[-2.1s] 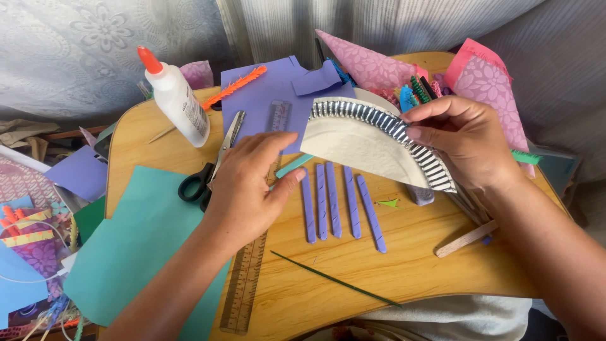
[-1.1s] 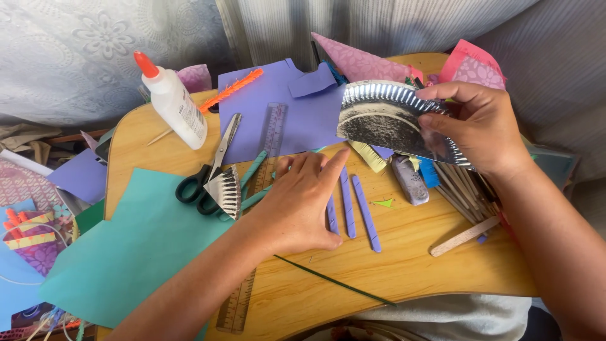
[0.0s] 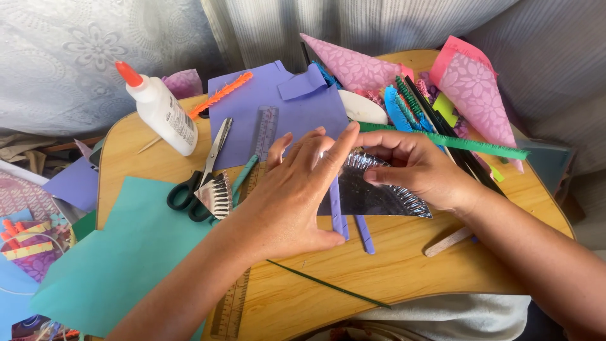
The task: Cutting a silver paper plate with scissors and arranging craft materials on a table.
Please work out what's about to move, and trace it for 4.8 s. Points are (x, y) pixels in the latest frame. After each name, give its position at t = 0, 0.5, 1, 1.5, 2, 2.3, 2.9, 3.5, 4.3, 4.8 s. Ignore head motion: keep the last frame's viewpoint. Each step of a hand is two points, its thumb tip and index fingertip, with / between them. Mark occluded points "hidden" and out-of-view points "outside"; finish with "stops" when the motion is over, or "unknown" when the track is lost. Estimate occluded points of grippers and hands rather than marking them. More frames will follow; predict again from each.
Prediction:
small silver paper plate segment: (379, 189) (370, 185) (362, 182) (358, 177) (334, 125) (327, 114) stops
large silver paper plate: hidden hidden hidden hidden hidden hidden (517, 181) (563, 133) (340, 217) (330, 231)
purple paper-wrapped craft stick: (335, 197) (334, 186) (337, 188) (347, 189) (290, 138) (322, 158) (326, 170) (335, 163) (354, 175) (358, 167)
left hand: (343, 242)/(350, 129) (352, 191)/(333, 158) (358, 183)/(311, 175) (360, 193)/(326, 184) (302, 145)/(292, 128) (326, 170)/(325, 152) (323, 185)/(330, 155) (326, 176)/(328, 158) (334, 165)/(352, 159) (345, 164)/(318, 130)
right hand: (365, 177)/(346, 141) (367, 171)/(356, 147) (364, 169)/(343, 142) (365, 161)/(345, 143) (357, 102)/(350, 68) (488, 70)/(487, 38) (534, 164)/(542, 157) outside (371, 132)/(361, 134) (369, 146)/(349, 132)

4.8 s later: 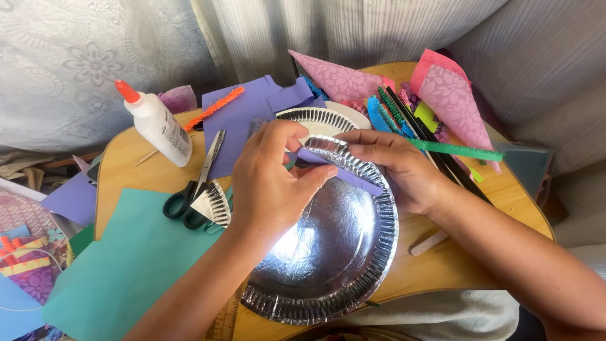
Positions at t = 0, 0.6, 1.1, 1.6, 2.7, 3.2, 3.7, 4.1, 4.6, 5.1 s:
large silver paper plate: (320, 235) (334, 236) (337, 222) (340, 215) (372, 233) (395, 89) (403, 92) (423, 87) (419, 86) (405, 90)
purple paper-wrapped craft stick: (341, 172) (327, 160) (332, 152) (329, 143) (334, 175) (297, 110) (320, 129) (332, 125) (328, 126) (317, 130)
left hand: (331, 170)/(304, 139) (324, 158)/(310, 145) (303, 143)/(299, 139) (295, 144)/(293, 142) (304, 187)/(309, 182) (308, 133)/(298, 137) (331, 147)/(323, 155) (294, 140)/(289, 130) (191, 214)/(194, 199) (194, 202)/(183, 196)
right hand: (353, 153)/(335, 140) (349, 172)/(335, 137) (352, 165)/(343, 125) (348, 157)/(344, 122) (356, 168)/(340, 126) (372, 124)/(344, 116) (328, 160)/(334, 152) (335, 153)/(348, 149) (332, 158)/(349, 154) (322, 162)/(338, 157)

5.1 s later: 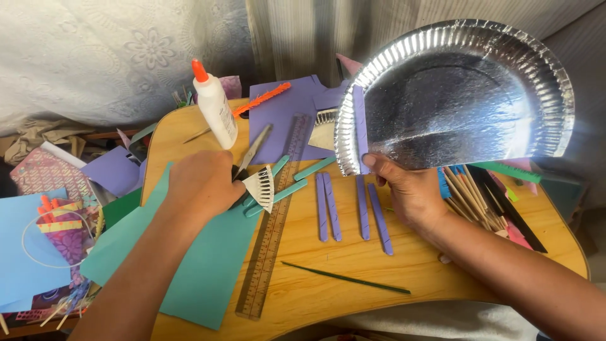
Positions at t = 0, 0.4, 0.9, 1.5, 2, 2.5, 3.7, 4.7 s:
large silver paper plate: (454, 99) (484, 90) (558, 79) (542, 85) (536, 89) (531, 87) (528, 87) (463, 106)
purple paper-wrapped craft stick: (361, 129) (381, 114) (438, 80) (423, 93) (420, 95) (418, 98) (413, 99) (360, 139)
black-handled scissors: (241, 169) (252, 106) (386, 199) (392, 184) (391, 184) (392, 186) (393, 187) (296, 111)
left hand: (233, 183)/(223, 176) (251, 139)/(229, 125) (408, 235)/(397, 213) (411, 218)/(403, 202) (409, 219)/(398, 206) (412, 220)/(402, 208) (412, 223)/(404, 207) (346, 141)/(325, 121)
right hand: (362, 160)/(378, 157) (383, 148)/(397, 145) (427, 122)/(456, 127) (416, 135)/(436, 141) (412, 137)/(431, 136) (410, 139)/(434, 138) (410, 142)/(433, 135) (384, 179)/(382, 177)

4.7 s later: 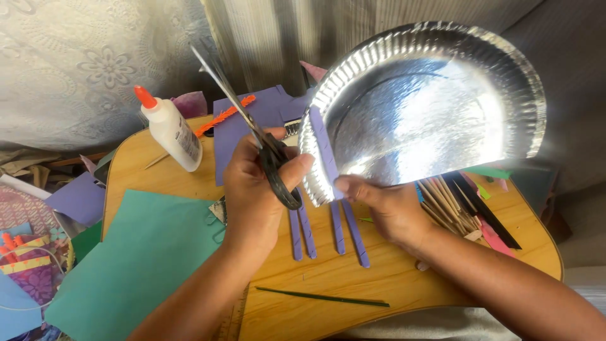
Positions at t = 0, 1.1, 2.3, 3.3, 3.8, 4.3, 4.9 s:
large silver paper plate: (424, 112) (407, 122) (529, 76) (483, 95) (475, 98) stops
purple paper-wrapped craft stick: (326, 152) (317, 173) (414, 81) (378, 114) stops
black-handled scissors: (254, 131) (261, 135) (371, 209) (361, 195) stops
left hand: (307, 159)/(283, 140) (306, 160)/(282, 144) (396, 250)/(377, 232) (390, 226)/(365, 219) (390, 227)/(356, 220) (391, 239)/(373, 194) (386, 227)/(365, 210)
right hand: (353, 191)/(352, 189) (331, 202)/(335, 197) (407, 124)/(420, 124) (372, 155)/(388, 157) (371, 157)/(381, 167) (375, 154)/(384, 144) (374, 156)/(390, 151)

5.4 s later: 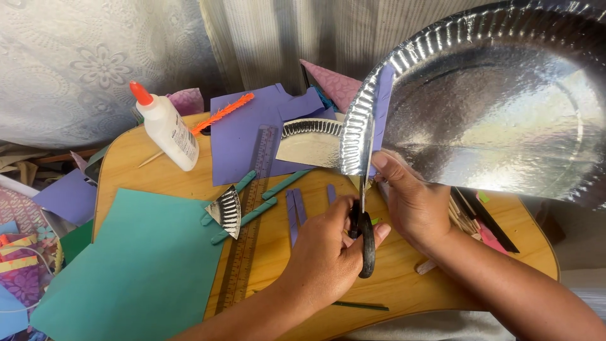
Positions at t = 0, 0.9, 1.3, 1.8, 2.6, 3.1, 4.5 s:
large silver paper plate: (485, 102) (483, 104) (480, 105) (474, 108) (462, 112) (460, 108) (456, 110)
purple paper-wrapped craft stick: (382, 118) (381, 119) (376, 123) (368, 127) (357, 136) (356, 133) (343, 141)
black-handled scissors: (363, 194) (364, 190) (362, 190) (359, 186) (352, 183) (351, 182) (340, 177)
left hand: (386, 230)/(364, 219) (387, 231)/(367, 218) (386, 229)/(364, 221) (383, 224)/(357, 221) (374, 216)/(351, 215) (374, 213)/(336, 229) (363, 204)/(343, 186)
right hand: (376, 159)/(392, 171) (374, 159)/(391, 169) (371, 162)/(388, 167) (365, 165)/(368, 164) (358, 171)/(354, 175) (358, 170)/(353, 170) (350, 177)/(344, 175)

